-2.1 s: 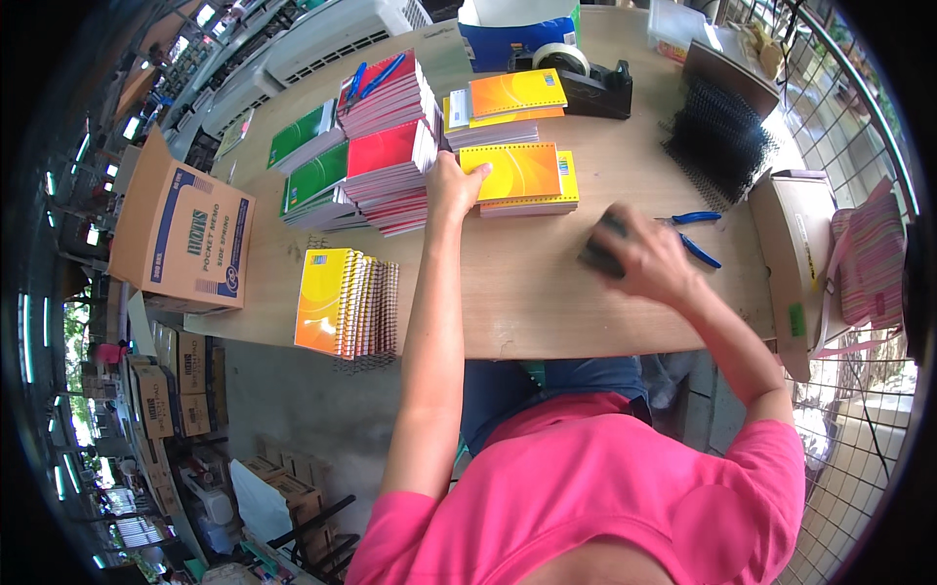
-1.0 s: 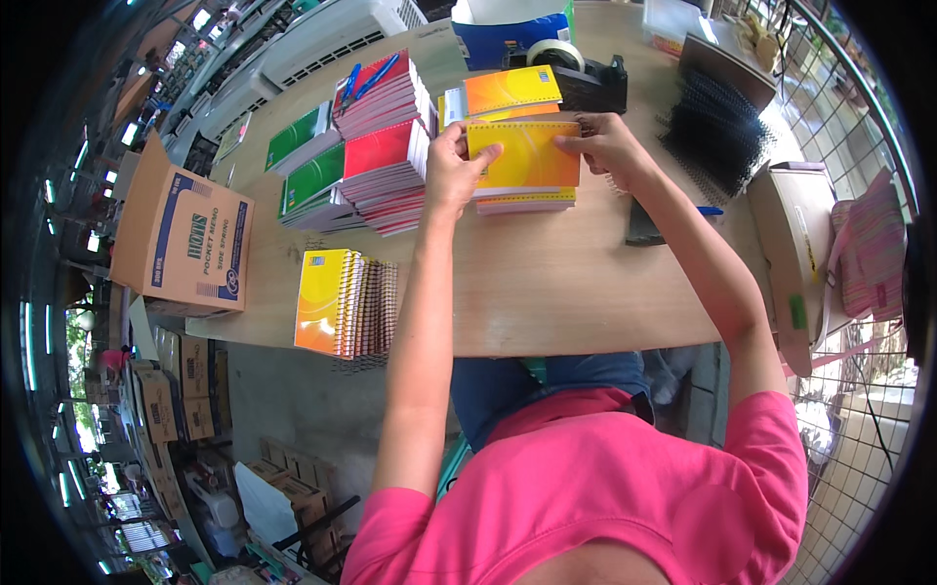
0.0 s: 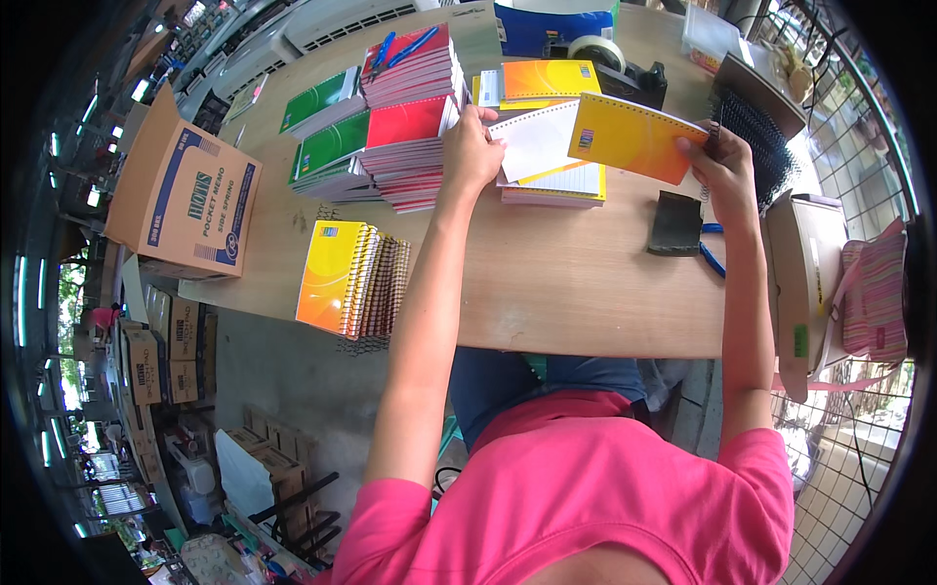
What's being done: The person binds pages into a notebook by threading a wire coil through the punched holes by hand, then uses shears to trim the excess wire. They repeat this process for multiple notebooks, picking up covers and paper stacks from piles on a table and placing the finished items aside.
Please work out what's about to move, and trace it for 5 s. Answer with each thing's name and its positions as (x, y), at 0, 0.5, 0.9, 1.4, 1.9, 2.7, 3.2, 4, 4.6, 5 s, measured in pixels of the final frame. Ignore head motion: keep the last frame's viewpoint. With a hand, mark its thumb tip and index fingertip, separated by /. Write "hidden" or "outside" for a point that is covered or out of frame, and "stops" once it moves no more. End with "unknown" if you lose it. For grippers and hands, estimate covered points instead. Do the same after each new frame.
dark curved rubber pad: (675, 224) (675, 224) (675, 224) (675, 224) (675, 224) (675, 224) (675, 224) (651, 235) (639, 240) (627, 235)
yellow-orange pocket notebook: (635, 139) (575, 182) (563, 235) (564, 250) (563, 258) (559, 261) (564, 263) (571, 266) (584, 266) (586, 268)
black wire coil: (716, 121) (645, 142) (622, 211) (631, 224) (634, 254) (626, 267) (618, 267) (629, 278) (637, 274) (625, 272)
left hand: (499, 143)/(488, 120) (513, 162)/(503, 127) (527, 239)/(515, 203) (538, 242)/(537, 233) (553, 251)/(536, 242) (543, 252)/(532, 246) (552, 255)/(539, 245) (581, 262)/(543, 240) (595, 264)/(556, 236) (547, 246)/(538, 238)
right hand: (678, 138)/(675, 132) (620, 167)/(612, 145) (600, 233)/(602, 214) (633, 228)/(627, 214) (630, 251)/(622, 240) (612, 270)/(609, 253) (604, 273)/(604, 257) (655, 246)/(622, 241) (631, 252)/(616, 246) (626, 243)/(605, 243)

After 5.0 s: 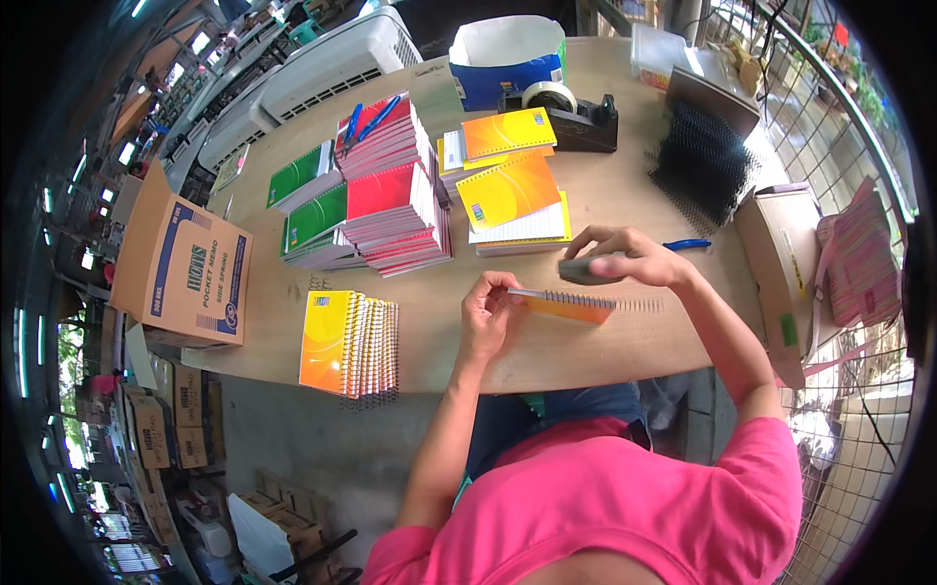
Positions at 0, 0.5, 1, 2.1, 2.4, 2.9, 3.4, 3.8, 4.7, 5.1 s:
dark curved rubber pad: (590, 271) (552, 281) (574, 275) (574, 275) (574, 275) (586, 281) (640, 276) (650, 266) stops
blue-handled wire cutters: (684, 246) (684, 246) (660, 257) (536, 301) (679, 239) (685, 261) stops
yellow-orange pocket notebook: (565, 306) (571, 313) (559, 310) (551, 328) (313, 322) (323, 339) stops
yellow-orange pocket notebook: (508, 190) (508, 190) (508, 190) (508, 190) (508, 190) (508, 190) (498, 196) (522, 276) (539, 282) (539, 285)
black wire coil: (602, 303) (588, 309) (565, 300) (563, 309) (284, 312) (302, 333) stops
left hand: (524, 291)/(516, 285) (527, 292)/(515, 274) (519, 294)/(495, 262) (511, 300)/(477, 262) (282, 355)/(268, 338) (291, 371)/(268, 356) (482, 212)/(461, 223) (502, 284)/(475, 260) (519, 279)/(512, 273) (521, 286)/(512, 281)
right hand: (593, 278)/(577, 280) (559, 277)/(556, 275) (649, 271)/(650, 232) (567, 299)/(560, 277) (675, 243)/(679, 229) (600, 304)/(599, 274) (633, 311)/(631, 267) (559, 277)/(564, 246) (677, 191)/(684, 184) (680, 190)/(678, 181)

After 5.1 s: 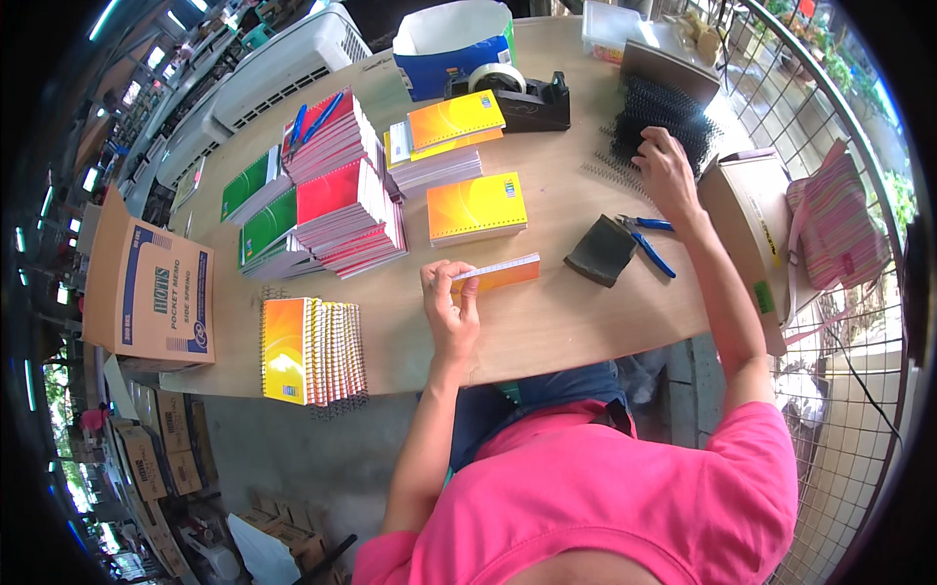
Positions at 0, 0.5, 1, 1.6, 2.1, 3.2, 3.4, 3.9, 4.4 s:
dark curved rubber pad: (602, 250) (602, 250) (602, 250) (591, 261) (572, 275) (544, 289) (542, 277) (534, 270) (534, 270)
blue-handled wire cutters: (644, 237) (644, 237) (644, 237) (644, 237) (644, 237) (644, 237) (644, 237) (632, 231) (614, 194)
yellow-orange pocket notebook: (495, 273) (496, 289) (494, 295) (492, 305) (502, 309) (525, 308) (540, 308) (522, 312) (525, 307)
black wire coil: (649, 156) (567, 269) (561, 275) (565, 290) (590, 317) (566, 315) (561, 303) (530, 295) (531, 281)
left hand: (477, 275)/(467, 271) (479, 290)/(467, 286) (479, 290)/(468, 287) (476, 304)/(461, 299) (512, 306)/(468, 294) (491, 296)/(477, 285) (492, 294)/(482, 285) (482, 298)/(456, 266) (478, 291)/(446, 251)
right hand: (637, 162)/(634, 153) (558, 275)/(545, 263) (552, 292)/(543, 274) (573, 263)/(574, 228) (572, 286)/(556, 284) (548, 281)/(543, 277) (539, 273)/(533, 275) (625, 244)/(637, 212) (616, 214)/(621, 182)

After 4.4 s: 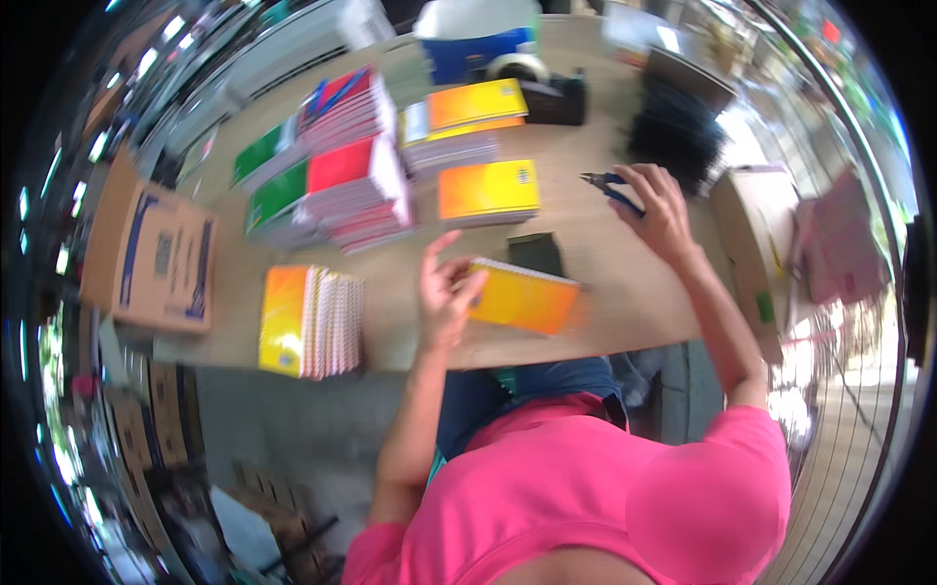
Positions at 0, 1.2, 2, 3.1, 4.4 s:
blue-handled wire cutters: (615, 189) (598, 238) (648, 223) (665, 221) (665, 221)
yellow-orange pocket notebook: (521, 297) (540, 330) (252, 363) (280, 323) (280, 323)
stack of unbound yellow-orange notebooks: (489, 193) (489, 193) (489, 193) (485, 199) (479, 223)
black wire coil: (529, 272) (557, 309) (254, 348) (300, 326) (300, 326)
left hand: (476, 278)/(446, 237) (516, 295)/(484, 245) (219, 306)/(228, 293) (448, 219)/(462, 219) (450, 201)/(430, 207)
right hand: (617, 210)/(623, 179) (576, 272)/(541, 252) (656, 226)/(653, 201) (503, 184)/(505, 165) (535, 206)/(547, 181)

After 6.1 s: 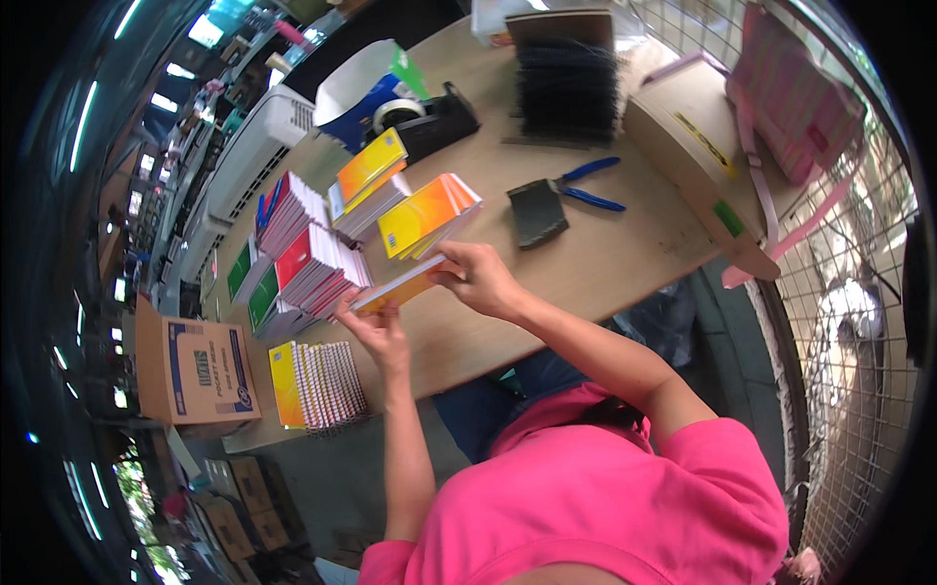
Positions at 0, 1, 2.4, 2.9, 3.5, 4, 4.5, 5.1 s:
dark curved rubber pad: (537, 214) (537, 214) (534, 214) (494, 270) (484, 270) (459, 276) (453, 281) (483, 178)
blue-handled wire cutters: (583, 184) (583, 184) (583, 184) (583, 184) (583, 184) (583, 184) (583, 184) (527, 207)
yellow-orange pocket notebook: (398, 285) (430, 299) (441, 314) (449, 307) (460, 305) (472, 307) (477, 313) (454, 304)
black wire coil: hidden (490, 205) (502, 272) (522, 280) (514, 294) (473, 289) (478, 303) (452, 285)
left hand: (392, 296)/(357, 288) (426, 298)/(414, 296) (456, 309)/(420, 305) (466, 302)/(426, 301) (480, 299)/(437, 295) (443, 304)/(422, 294) (447, 307)/(420, 291) (428, 299)/(401, 275)
right hand: (431, 288)/(421, 256) (505, 202)/(482, 200) (558, 229)/(506, 202) (497, 273)/(504, 266) (485, 269)/(499, 263) (466, 264)/(469, 277) (461, 278)/(463, 273) (541, 216)/(519, 184)

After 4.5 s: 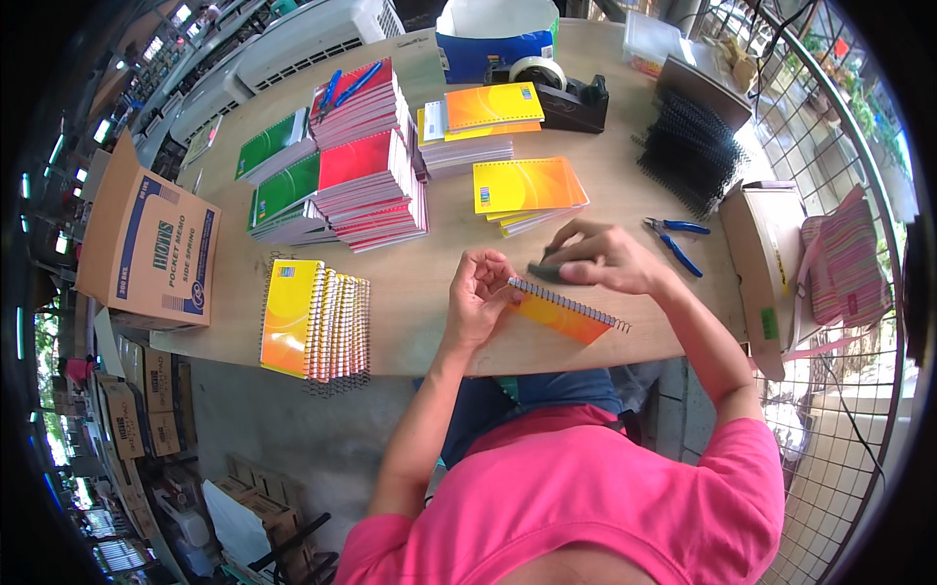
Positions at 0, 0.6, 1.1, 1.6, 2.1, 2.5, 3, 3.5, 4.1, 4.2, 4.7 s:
dark curved rubber pad: (558, 271) (627, 190) (627, 190) (627, 190) (627, 190) (627, 190) (627, 190) (627, 190) (627, 190) (627, 190) (611, 179)
blue-handled wire cutters: (672, 238) (664, 242) (565, 253) (670, 241) (674, 263) stops
yellow-orange pocket notebook: (561, 312) (550, 294) (555, 314) (271, 299) (286, 316) stops
yellow-orange pocket notebook: (523, 186) (523, 186) (523, 186) (523, 186) (523, 186) (520, 184) (520, 282) (523, 287) (523, 291) stops
black wire coil: (570, 303) (560, 275) (569, 296) (240, 291) (263, 311) stops
black wire coil: hidden hidden hidden hidden hidden (676, 160) (602, 252) (597, 274) (581, 282) (590, 276) (608, 287)
left hand: (522, 290)/(500, 260) (517, 276)/(492, 235) (525, 282)/(500, 238) (243, 332)/(229, 319) (433, 274)/(415, 246) (483, 180)/(466, 187) (483, 286)/(483, 271) (495, 284)/(487, 282) (496, 284)/(491, 282) (498, 286)/(486, 285) (530, 294)/(486, 278)
right hand: (566, 271)/(556, 264) (653, 251)/(658, 216) (583, 270)/(566, 255) (669, 243)/(668, 224) (679, 216)/(681, 205) (664, 182)/(666, 174) (603, 255)/(592, 243) (583, 278)/(576, 270) (571, 294)/(564, 274) (573, 262)/(579, 238) (620, 199)/(614, 181)

